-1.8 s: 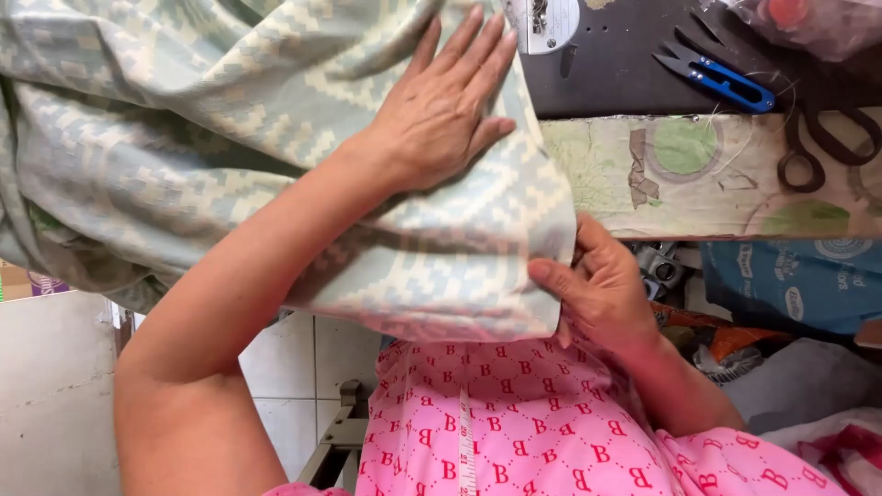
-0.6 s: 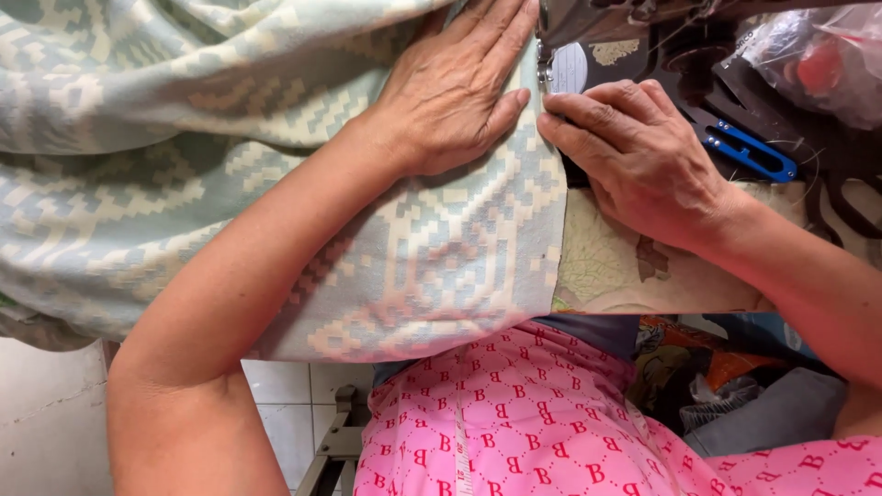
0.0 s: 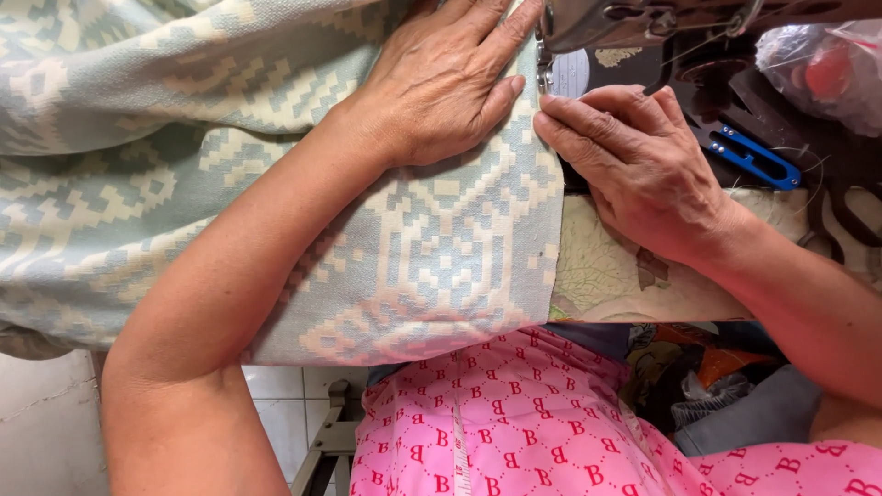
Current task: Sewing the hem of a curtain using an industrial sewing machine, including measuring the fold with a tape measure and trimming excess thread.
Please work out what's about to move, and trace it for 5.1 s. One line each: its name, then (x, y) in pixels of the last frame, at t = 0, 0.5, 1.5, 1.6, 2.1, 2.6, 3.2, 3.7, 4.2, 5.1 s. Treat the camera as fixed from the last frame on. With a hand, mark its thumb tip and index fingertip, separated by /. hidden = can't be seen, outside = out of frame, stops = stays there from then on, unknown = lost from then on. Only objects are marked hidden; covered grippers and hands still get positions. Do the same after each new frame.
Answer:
pale green patterned curtain: (269, 152) (271, 154) (287, 187) (292, 187) (284, 185) (284, 183) (274, 191) (275, 193) (285, 201) (284, 197)
left hand: (520, 79)/outside (518, 81)/(540, 0) (558, 255)/(575, 223) (567, 257)/(562, 229) (543, 255)/(557, 235) (536, 232)/(549, 222) (535, 183)/(549, 177) (543, 141)/(534, 151) (548, 270)/(577, 249) (547, 267)/(551, 241)
right hand: (588, 138)/(541, 118) (584, 138)/(540, 123) (550, 143)/(548, 131) (547, 144)/(548, 132) (579, 153)/(546, 146) (585, 149)/(547, 137) (586, 136)/(544, 119) (577, 125)/(548, 107) (546, 150)/(547, 144) (542, 156)/(544, 142)

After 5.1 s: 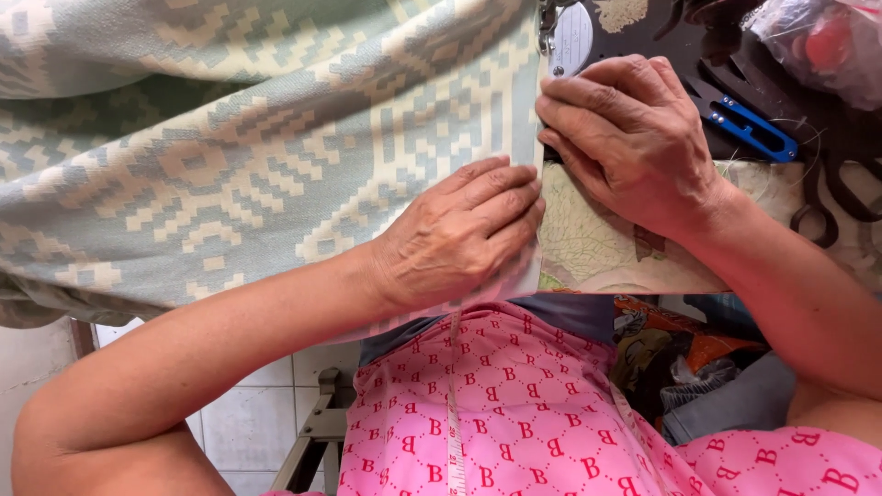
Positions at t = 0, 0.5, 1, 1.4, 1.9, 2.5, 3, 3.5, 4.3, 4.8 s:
left hand: (541, 232)/(546, 207) (541, 163)/(540, 160) (548, 118)/(542, 121) (544, 94)/(536, 101) (560, 240)/(566, 196) (535, 217)/(549, 192) (540, 194)/(539, 199) (537, 148)/(535, 157) (547, 83)/(525, 95) (549, 234)/(556, 200)
right hand: (539, 123)/(541, 107) (575, 94)/(537, 74) (574, 92)/(540, 71) (565, 95)/(545, 70) (543, 114)/(545, 106) (575, 112)/(542, 107) (583, 114)/(542, 101) (581, 95)/(538, 72) (594, 91)/(542, 62) (551, 113)/(545, 98)

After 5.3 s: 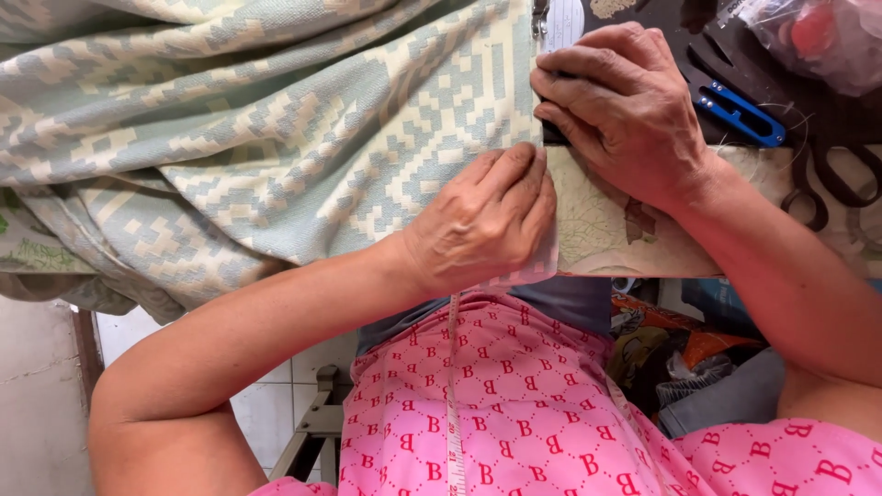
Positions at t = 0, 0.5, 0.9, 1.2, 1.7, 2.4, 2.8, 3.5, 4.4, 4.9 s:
left hand: (543, 186)/(548, 173) (530, 173)/(537, 168) (528, 140)/(534, 134) (532, 101)/(519, 112) (518, 149)/(538, 82) (547, 178)/(551, 169) (537, 177)/(540, 169) (532, 122)/(527, 128) (525, 158)/(538, 116) (563, 181)/(561, 153)
right hand: (530, 101)/(534, 82) (571, 84)/(532, 67) (565, 75)/(527, 60) (566, 74)/(528, 56) (549, 83)/(533, 53) (534, 102)/(535, 94) (539, 101)/(534, 95) (565, 77)/(526, 64) (545, 91)/(532, 76) (545, 100)/(538, 89)

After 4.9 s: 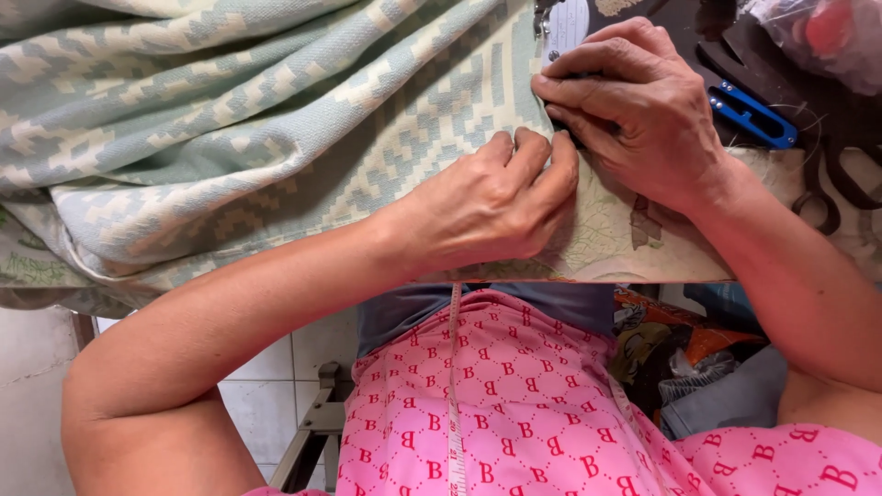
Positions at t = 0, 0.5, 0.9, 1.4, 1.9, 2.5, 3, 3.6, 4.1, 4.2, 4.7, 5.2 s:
pale green patterned curtain: (269, 132) (268, 118) (256, 117) (250, 104) (256, 107) (258, 110) (255, 112) (262, 113) (265, 112) (264, 111) (254, 99) (242, 90)
left hand: (563, 184)/(562, 154) (548, 167)/(546, 159) (553, 195)/(541, 160) (541, 119)/(532, 119) (535, 110)/(536, 95) (533, 120)/(532, 129) (533, 149)/(539, 136) (531, 138)/(531, 143) (534, 134)/(532, 136) (535, 138)/(528, 140) (538, 138)/(528, 141) (535, 131)/(527, 131)
right hand: (544, 98)/(537, 86) (546, 104)/(537, 88) (552, 97)/(535, 87) (557, 76)/(532, 53) (548, 105)/(542, 94) (548, 125)/(562, 112) (555, 122)/(557, 119) (541, 131)/(549, 120) (536, 134)/(548, 117) (540, 133)/(546, 117) (584, 80)/(539, 61) (579, 82)/(538, 64)

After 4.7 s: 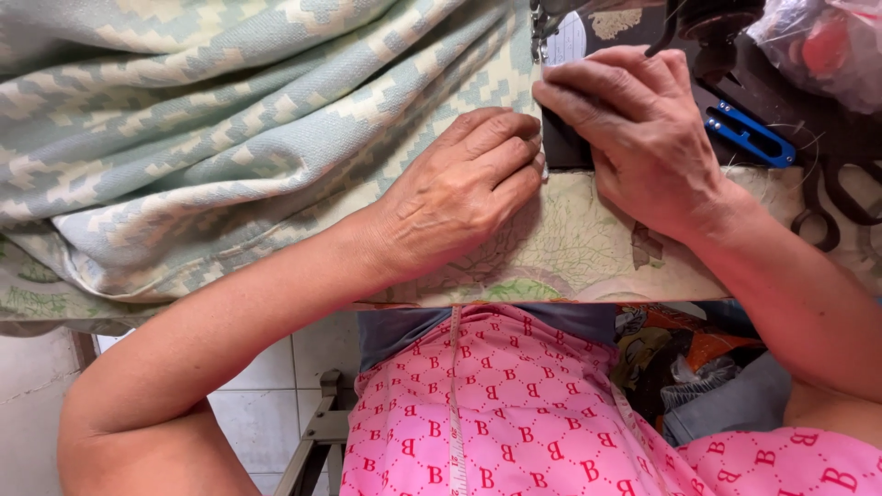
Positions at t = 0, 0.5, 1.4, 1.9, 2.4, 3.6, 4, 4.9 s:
pale green patterned curtain: (255, 135) (243, 125) (227, 96) (222, 87) stops
left hand: (541, 168)/(531, 170) (537, 161)/(529, 159) (543, 107)/(526, 105) (532, 98)/(528, 87) (525, 101)/(526, 90) (525, 72)/(521, 67) (529, 73)/(525, 70) (530, 71)/(510, 81)
right hand: (584, 106)/(539, 88) (580, 109)/(538, 91) (595, 93)/(540, 73) (589, 109)/(543, 100) (578, 123)/(538, 96) (581, 102)/(538, 71) (582, 110)/(542, 66) (589, 112)/(542, 68)

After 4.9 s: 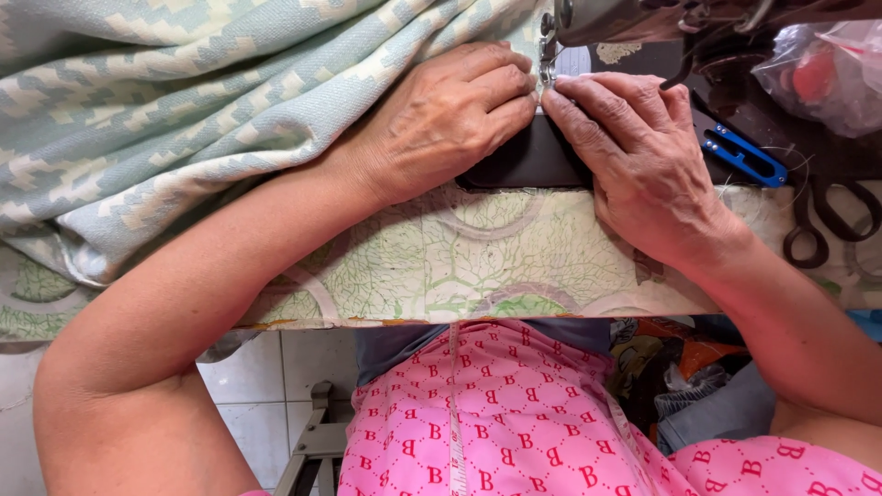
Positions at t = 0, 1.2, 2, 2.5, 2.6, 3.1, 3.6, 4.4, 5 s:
pale green patterned curtain: (234, 105) (233, 101) (206, 110) (169, 105) (160, 103) (178, 209) (164, 317) (39, 488) (35, 409)
blue thread snips: (735, 152) (735, 152) (735, 152) (735, 152) (735, 152) (732, 125) (696, 223) (713, 169) (792, 287)
left hand: (540, 97)/(519, 106) (540, 84)/(510, 95) (530, 63)/(510, 79) (513, 31)/(499, 57) (523, 28)/(525, 29) (418, 294)/(401, 307) (490, 361)/(484, 358) outside (346, 447)/(360, 442)
right hand: (594, 137)/(550, 94) (588, 133)/(547, 93) (617, 119)/(571, 95) (644, 94)/(621, 67) (633, 95)/(609, 54) (719, 134)/(734, 88) (675, 205)/(668, 204) (690, 166)/(696, 156) outside

